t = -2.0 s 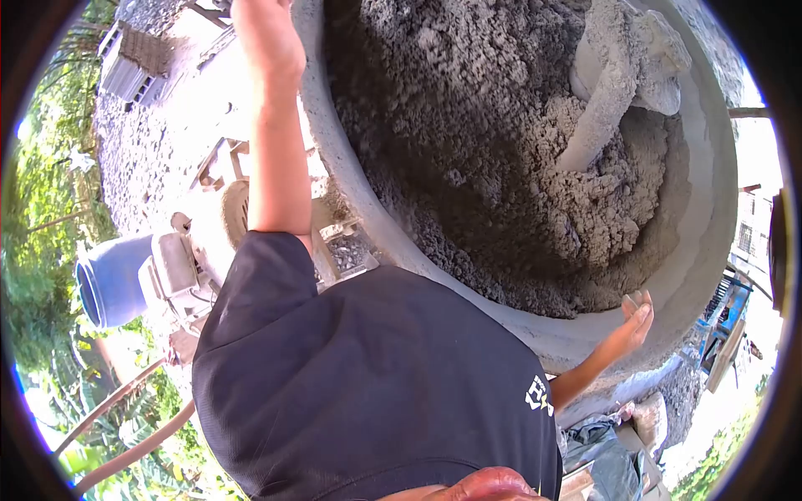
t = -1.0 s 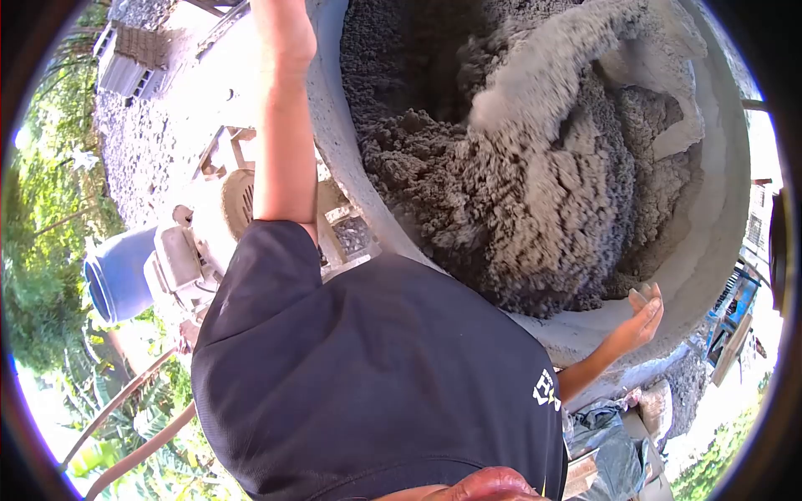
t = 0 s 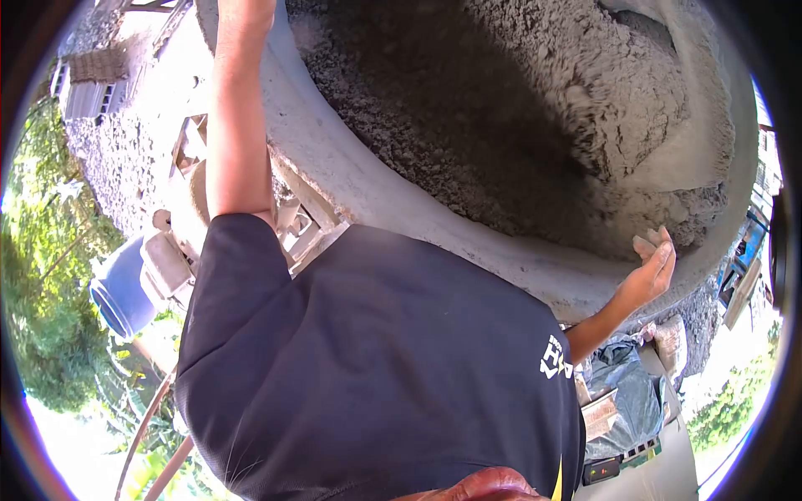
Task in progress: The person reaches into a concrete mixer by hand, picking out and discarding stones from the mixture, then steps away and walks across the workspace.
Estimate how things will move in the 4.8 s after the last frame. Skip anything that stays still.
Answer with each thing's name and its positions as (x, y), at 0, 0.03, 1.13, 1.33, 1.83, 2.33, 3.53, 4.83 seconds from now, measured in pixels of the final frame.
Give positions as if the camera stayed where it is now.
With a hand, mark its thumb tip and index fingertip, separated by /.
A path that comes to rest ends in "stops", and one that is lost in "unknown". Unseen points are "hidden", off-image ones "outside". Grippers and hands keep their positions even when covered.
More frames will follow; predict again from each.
right hand: (668, 246)/(663, 227) (668, 246)/(663, 227) (669, 249)/(657, 231) (666, 247)/(657, 231) (657, 240)/(652, 231) (653, 239)/(665, 229) (641, 228)/(664, 217) (622, 237)/(631, 231)

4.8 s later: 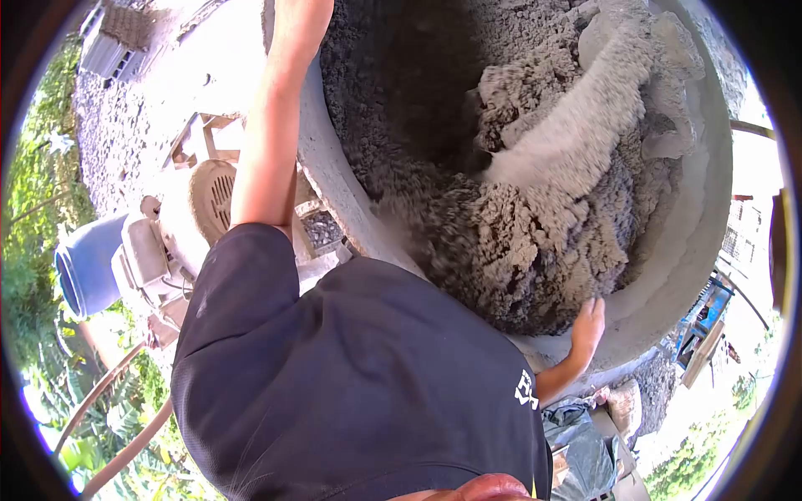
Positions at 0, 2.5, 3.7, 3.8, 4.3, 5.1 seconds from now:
left hand: outside (392, 178)/(374, 133) (404, 157)/(416, 123) (404, 160)/(414, 125) (398, 160)/(410, 131) (355, 154)/(335, 109)
right hand: (590, 300)/(598, 294) (539, 299)/(543, 297) (521, 271)/(529, 254) (523, 241)/(526, 239) (503, 238)/(503, 241) (561, 264)/(565, 242)

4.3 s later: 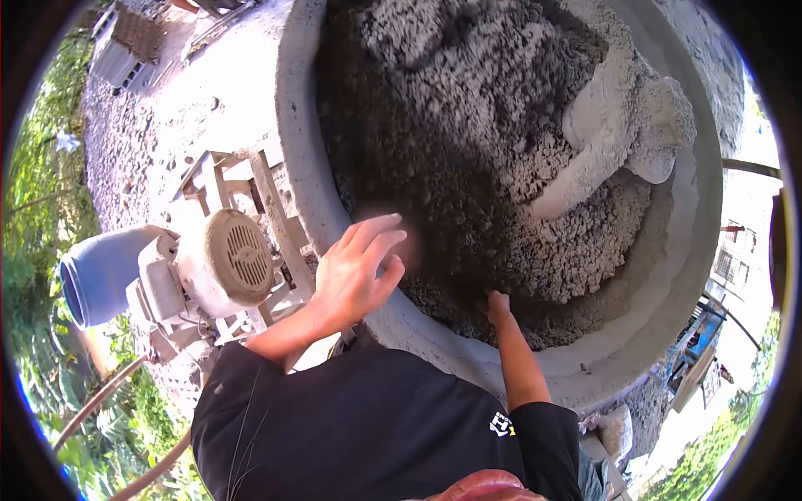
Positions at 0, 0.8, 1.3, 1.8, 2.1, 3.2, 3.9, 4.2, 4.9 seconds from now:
small gray cement-coated stone: hidden hidden hidden hidden hidden (461, 213) (457, 198) (424, 188) hidden
left hand: (389, 257)/(399, 235) (355, 262)/(340, 233) (341, 111)/(344, 76) (407, 105)/(402, 100) (402, 182)/(398, 176) (445, 226)/(442, 223) (444, 219)/(445, 214) (421, 212)/(413, 209) (418, 200)/(411, 195)
right hand: (487, 288)/(487, 289) (523, 330)/(529, 312) (524, 367)/(528, 349) (521, 302)/(523, 289) (502, 291)/(504, 281) (577, 319)/(578, 319) (536, 261)/(538, 256) (517, 249)/(531, 231) (512, 307)/(515, 300)

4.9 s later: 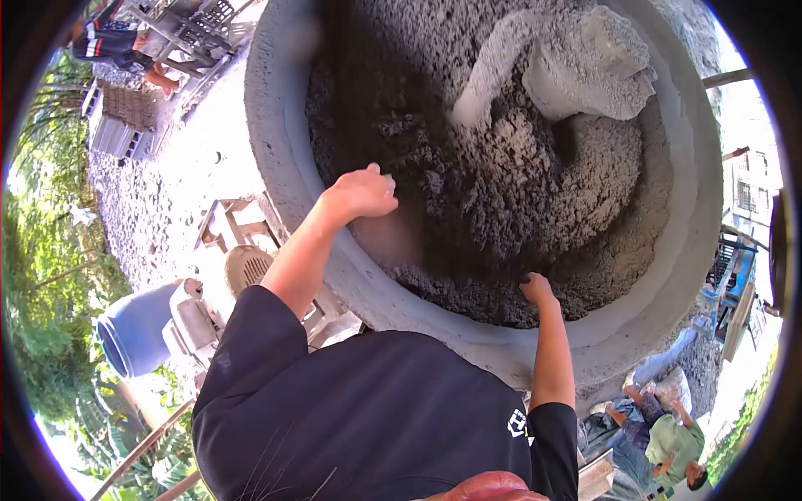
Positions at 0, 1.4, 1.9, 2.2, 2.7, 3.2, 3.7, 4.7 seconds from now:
small gray cement-coated stone: hidden hidden (302, 126) (303, 124) (306, 129) (310, 127) (314, 125) (440, 262)
left hand: (386, 200)/(381, 197) (247, 125)/(254, 109) (271, 112)/(280, 99) (272, 110)/(283, 99) (281, 112)/(293, 101) (271, 116)/(288, 105) (294, 109)/(308, 98) (435, 263)/(429, 263)
right hand: (522, 286)/(525, 278) (517, 339)/(527, 324) (504, 252)/(543, 206) (564, 116)/(616, 101) (622, 161)/(644, 143) (660, 154)/(673, 137) (580, 226)/(587, 230) (498, 292)/(497, 280)

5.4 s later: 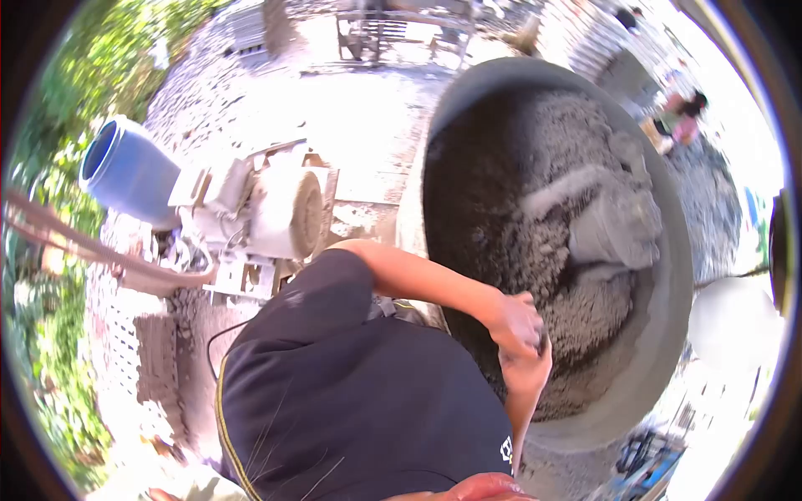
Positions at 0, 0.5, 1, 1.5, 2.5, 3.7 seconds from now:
left hand: (522, 353)/(524, 348) (505, 252)/(513, 247) (441, 228)/(442, 228) (488, 267)/(505, 273) (479, 318)/(502, 319) (192, 403)/(194, 392)
right hand: (537, 336)/(530, 323) (604, 393)/(600, 401) (531, 257)/(520, 257) (342, 410)/(339, 397) (371, 489)/(369, 488) (216, 432)/(219, 423)

